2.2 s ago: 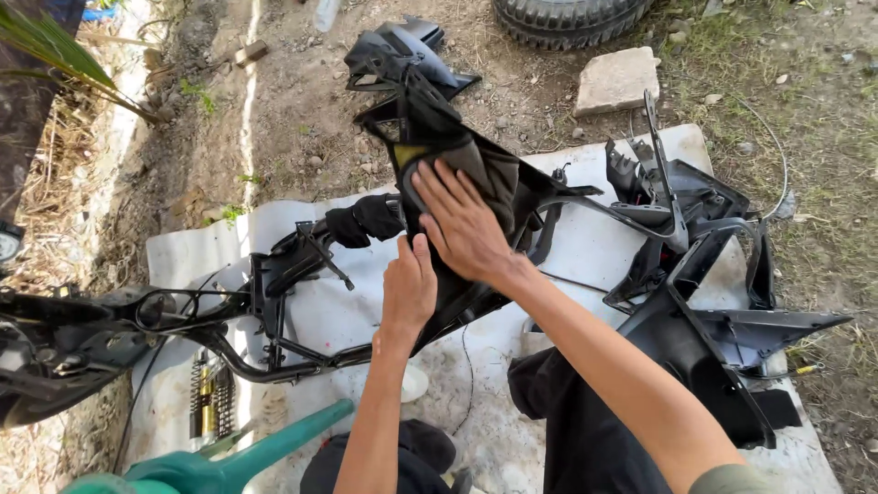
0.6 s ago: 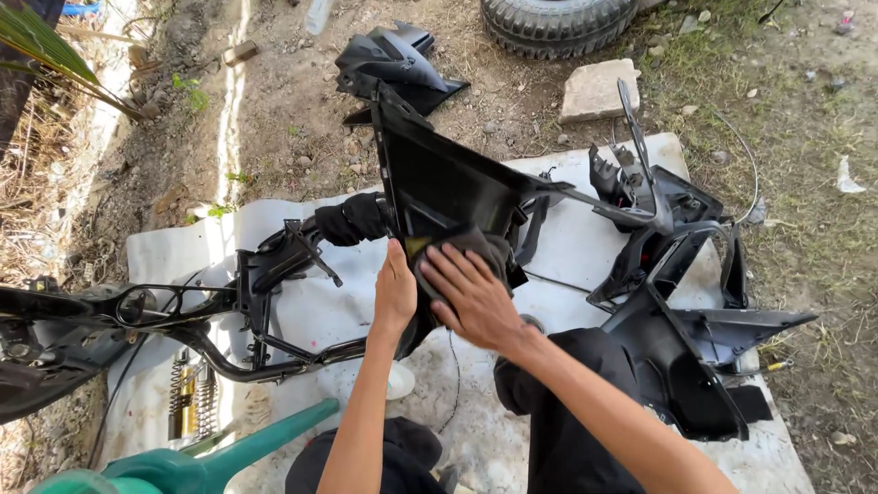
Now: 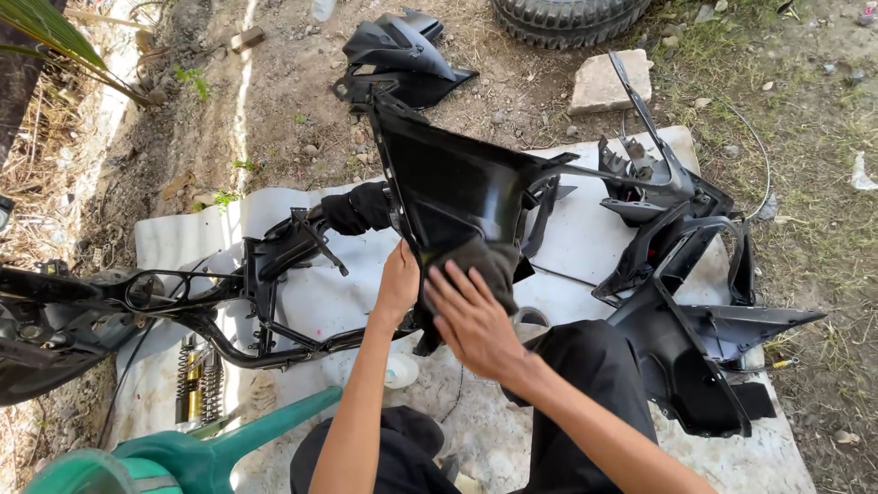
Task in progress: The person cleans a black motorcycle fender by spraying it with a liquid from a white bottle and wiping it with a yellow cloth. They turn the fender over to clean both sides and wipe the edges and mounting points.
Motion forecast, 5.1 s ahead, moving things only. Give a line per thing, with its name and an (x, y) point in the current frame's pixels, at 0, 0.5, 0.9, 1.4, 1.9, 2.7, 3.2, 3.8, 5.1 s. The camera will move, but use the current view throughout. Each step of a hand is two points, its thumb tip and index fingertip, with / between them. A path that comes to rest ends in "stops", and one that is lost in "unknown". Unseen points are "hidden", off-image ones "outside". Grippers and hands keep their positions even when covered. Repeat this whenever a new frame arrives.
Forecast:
black motorcycle fender panel: (457, 203) (461, 203) (459, 196) (461, 197) (469, 190) (448, 211) (443, 240) (449, 226) (454, 240)
yellow and grey cloth: (477, 272) (469, 288) (480, 263) (471, 301) (459, 317) (476, 261) (507, 200) (479, 194) (404, 171)
left hand: (404, 239)/(420, 239) (413, 235)/(420, 259) (416, 230)/(423, 252) (418, 230)/(425, 252) (426, 217)/(434, 235) (416, 251)/(410, 257) (407, 264)/(406, 277) (423, 258)/(418, 270) (425, 277)/(420, 286)
right hand: (439, 319)/(430, 282) (451, 334)/(432, 303) (460, 309)/(441, 282) (462, 343)/(438, 321) (468, 366)/(437, 349) (444, 299)/(441, 259) (470, 223)/(480, 183) (431, 212)/(431, 177) (375, 202)/(369, 156)

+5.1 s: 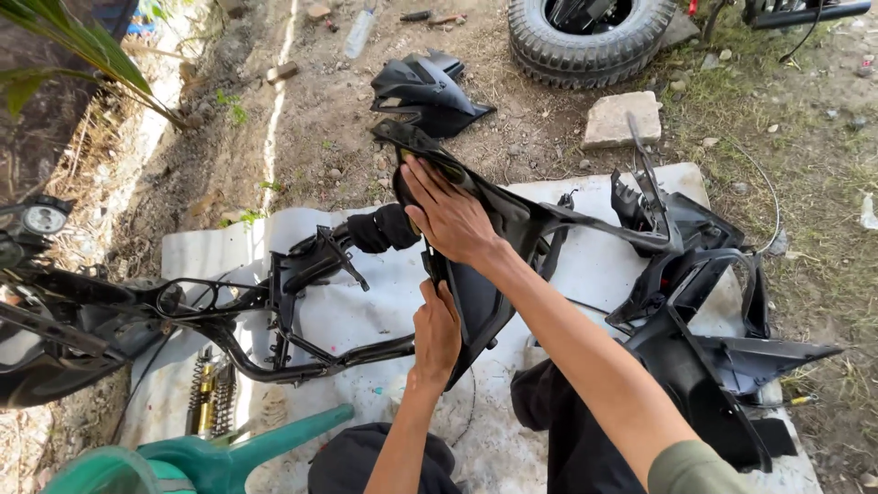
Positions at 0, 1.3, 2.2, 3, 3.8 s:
black motorcycle fender panel: (476, 254) (480, 259) (481, 238) (472, 258) (411, 267)
yellow and grey cloth: (436, 185) (437, 148) (488, 94) (481, 234) (549, 282)
left hand: (447, 287)/(441, 296) (460, 293)/(449, 302) (458, 285)/(449, 289) (443, 286)/(435, 290) (367, 301)/(376, 305)
right hand: (408, 212)/(405, 169) (434, 175)/(421, 131) (470, 133)/(480, 102) (461, 266)/(451, 235) (573, 260)/(566, 262)

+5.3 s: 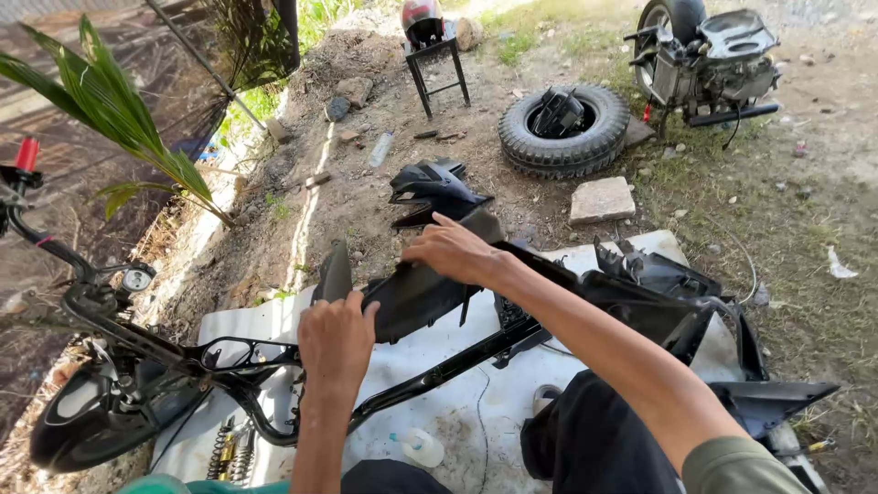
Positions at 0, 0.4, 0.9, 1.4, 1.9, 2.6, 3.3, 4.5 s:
black motorcycle fender panel: (425, 288) (441, 294) (469, 294) (464, 298) (462, 308) (461, 306) (461, 309) (462, 302)
yellow and grey cloth: (460, 233) (429, 238) (479, 304) (479, 321) (451, 351) (452, 349) (475, 302) (447, 296)
left hand: (381, 307)/(358, 300) (386, 336)/(379, 347) (435, 356)/(431, 371) (423, 375)/(414, 396) (418, 388)/(409, 405) (422, 395)/(418, 412) (438, 385)/(435, 401) (439, 385)/(433, 395)
right hand: (429, 260)/(405, 259) (437, 237)/(422, 226) (483, 318)/(482, 300) (464, 320)/(473, 304) (445, 361)/(446, 335) (448, 365)/(440, 334) (479, 277)/(478, 267) (448, 317)/(447, 293)

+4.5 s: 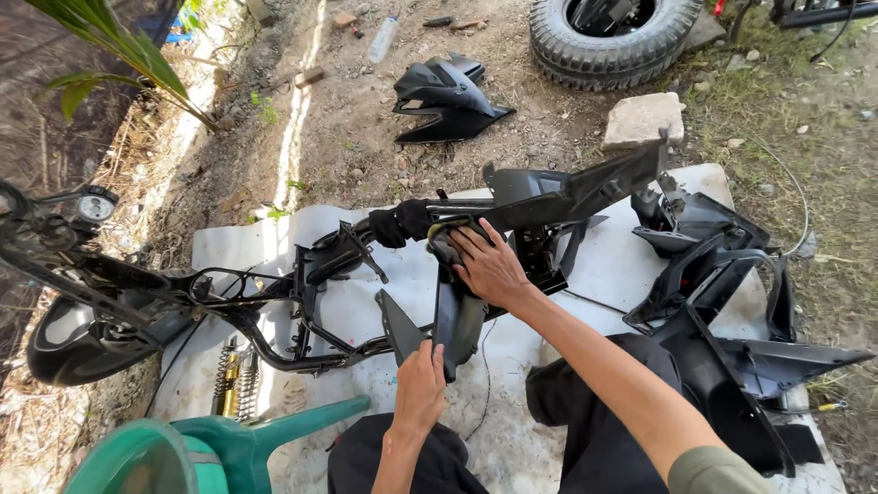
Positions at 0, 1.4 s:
yellow and grey cloth: (456, 244) (461, 337)
left hand: (443, 348)/(435, 356) (458, 314)/(453, 331)
right hand: (455, 269)/(455, 241) (466, 373)/(459, 343)

